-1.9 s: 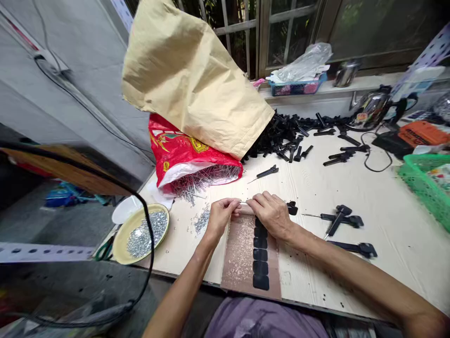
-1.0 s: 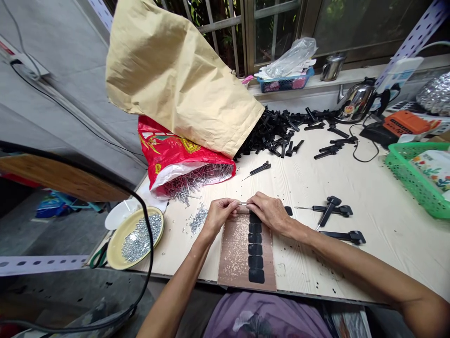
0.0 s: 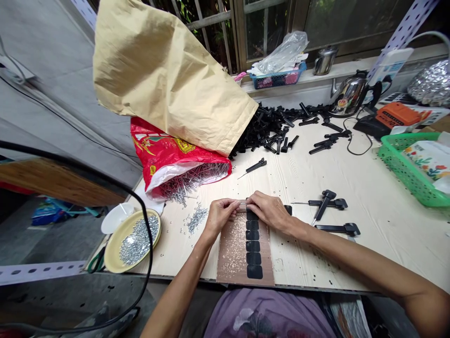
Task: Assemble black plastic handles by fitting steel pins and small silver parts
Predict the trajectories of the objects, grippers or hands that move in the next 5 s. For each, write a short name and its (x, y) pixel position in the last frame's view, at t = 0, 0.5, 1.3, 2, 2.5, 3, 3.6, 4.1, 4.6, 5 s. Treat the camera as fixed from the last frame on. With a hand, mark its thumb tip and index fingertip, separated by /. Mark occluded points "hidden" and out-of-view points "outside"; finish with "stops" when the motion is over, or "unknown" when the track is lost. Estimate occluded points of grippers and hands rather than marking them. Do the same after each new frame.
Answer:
black plastic handle with steel pin: (287, 209) (291, 212) (295, 211) (262, 202) (292, 196) (289, 212) (290, 201) (299, 206) stops
black plastic handle with steel pin: (256, 165) (256, 165) (256, 165) (256, 165) (256, 165) (256, 165) (256, 165) (256, 165) (253, 173) (261, 186)
right hand: (249, 205)/(249, 205) (251, 203)/(251, 205) (254, 204)/(254, 205) (251, 204)/(252, 208) (260, 204)/(260, 207) (259, 221)/(259, 228) (259, 215)/(260, 219) (271, 183)/(273, 184) (249, 175)/(248, 175) (250, 183)/(249, 183)

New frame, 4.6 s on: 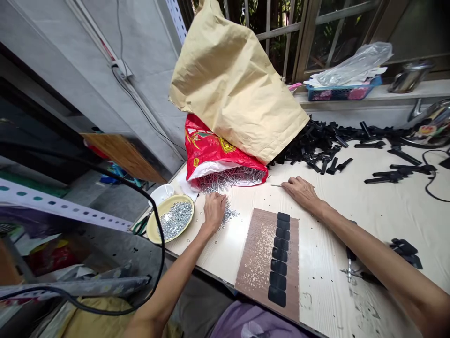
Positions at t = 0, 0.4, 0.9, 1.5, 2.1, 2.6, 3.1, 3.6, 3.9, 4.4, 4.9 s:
black plastic handle with steel pin: (290, 186) (300, 203) (285, 210) (301, 225) (323, 236) (321, 237) (303, 230) (290, 220) (293, 219) (297, 224) (297, 225)
left hand: (225, 198)/(226, 198) (228, 196)/(230, 200) (258, 204)/(259, 204) (265, 208)/(265, 207) (268, 210)/(269, 208) (267, 210)/(269, 208) (271, 212)/(272, 212) (273, 211)/(274, 211) (276, 213)/(276, 213) (272, 210)/(271, 210) (272, 211)/(275, 213)
right hand: (286, 187)/(284, 187) (290, 197)/(287, 196) (275, 211)/(269, 207) (281, 215)/(277, 214) (280, 217)/(279, 215) (279, 217)/(278, 216) (280, 218)/(277, 219) (281, 218)/(278, 218) (283, 216)/(282, 218) (289, 222)/(285, 219) (291, 221)/(287, 220)

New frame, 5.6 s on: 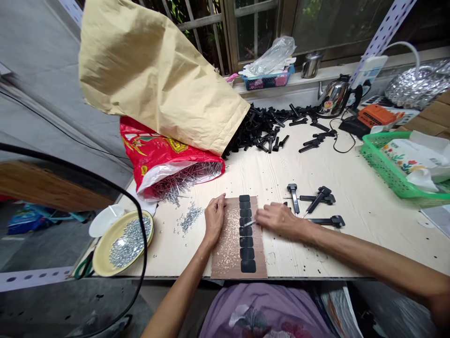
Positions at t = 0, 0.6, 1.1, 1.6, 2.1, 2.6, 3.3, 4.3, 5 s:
black plastic handle with steel pin: (262, 219) (270, 217) (271, 216) (289, 187) (335, 196) (354, 200) hidden hidden hidden
bunch of black plastic handles: hidden hidden hidden hidden hidden hidden hidden (246, 143) (248, 158)
small cluster of black plastic handles: (312, 143) (312, 143) (312, 143) (312, 143) (312, 143) (311, 136) (297, 122) (264, 127) hidden
right hand: (259, 214)/(259, 216) (260, 217)/(261, 220) (260, 221)/(259, 224) (267, 194)/(267, 195) (309, 201)/(311, 201) (316, 144)/(308, 140) (296, 109)/(294, 121) (257, 130)/(257, 126) (260, 150)/(251, 144)

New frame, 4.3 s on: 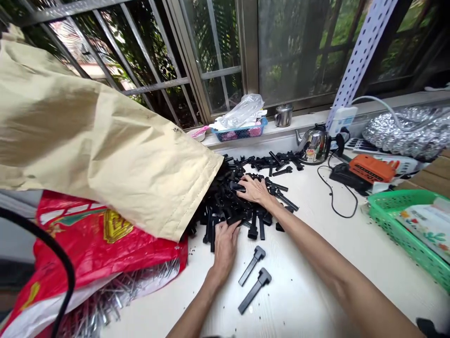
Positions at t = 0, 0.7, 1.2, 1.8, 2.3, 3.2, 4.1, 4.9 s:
bunch of black plastic handles: (222, 218) (217, 273) (183, 279) (195, 248) (199, 260) (192, 315) outside outside
black plastic T-shaped handle: (255, 291) (255, 291) (255, 291) (255, 291) (255, 291) (270, 315) outside outside
left hand: (238, 229)/(241, 221) (217, 260)/(221, 256) (196, 284)/(201, 282) (202, 259)/(209, 250) (205, 255)/(208, 250) outside/(219, 299) outside outside
right hand: (237, 193)/(238, 186) (237, 251)/(222, 239) (232, 261)/(228, 257) (240, 253)/(231, 244) (229, 255)/(237, 254) (248, 286)/(246, 292) (118, 336)/(127, 329) (152, 313)/(162, 306)

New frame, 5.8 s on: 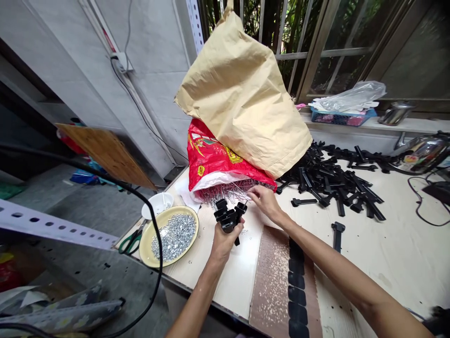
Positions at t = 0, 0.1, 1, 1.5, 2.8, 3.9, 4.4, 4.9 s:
bunch of black plastic handles: (229, 216) (230, 215) (240, 219) (239, 218) (230, 205) (223, 200) (234, 204) (218, 200)
thin steel pin: (243, 192) (245, 196) (239, 199) (234, 202) hidden hidden hidden hidden
left hand: (244, 224)/(243, 221) (243, 223)/(243, 220) (244, 230)/(241, 213) (242, 228)/(241, 214) (237, 216)/(237, 210) (235, 208)/(234, 205) (243, 215)/(243, 209) (234, 208)/(234, 203)
right hand: (249, 194)/(248, 196) (247, 197)/(246, 197) (239, 201)/(239, 200) (235, 202)/(236, 203) (239, 198)/(241, 201) (260, 179)/(256, 177) (245, 192)/(240, 189) unknown

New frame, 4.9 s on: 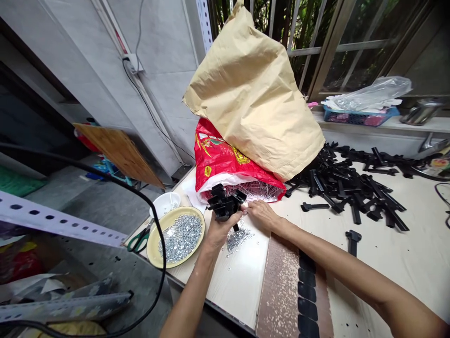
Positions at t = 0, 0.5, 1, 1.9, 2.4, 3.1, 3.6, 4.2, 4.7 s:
bunch of black plastic handles: (226, 203) (230, 198) (244, 199) (223, 193) (237, 192) (258, 198) (256, 190) (271, 189) (282, 198)
thin steel pin: hidden (269, 169) (246, 193) hidden hidden hidden hidden hidden hidden
left hand: (243, 212)/(242, 207) (244, 208)/(242, 203) (251, 212)/(251, 202) (239, 198)/(237, 196) (249, 202)/(244, 198) (267, 201)/(269, 196) (261, 186)/(256, 182) (275, 187)/(273, 185) (285, 195)/(276, 197)

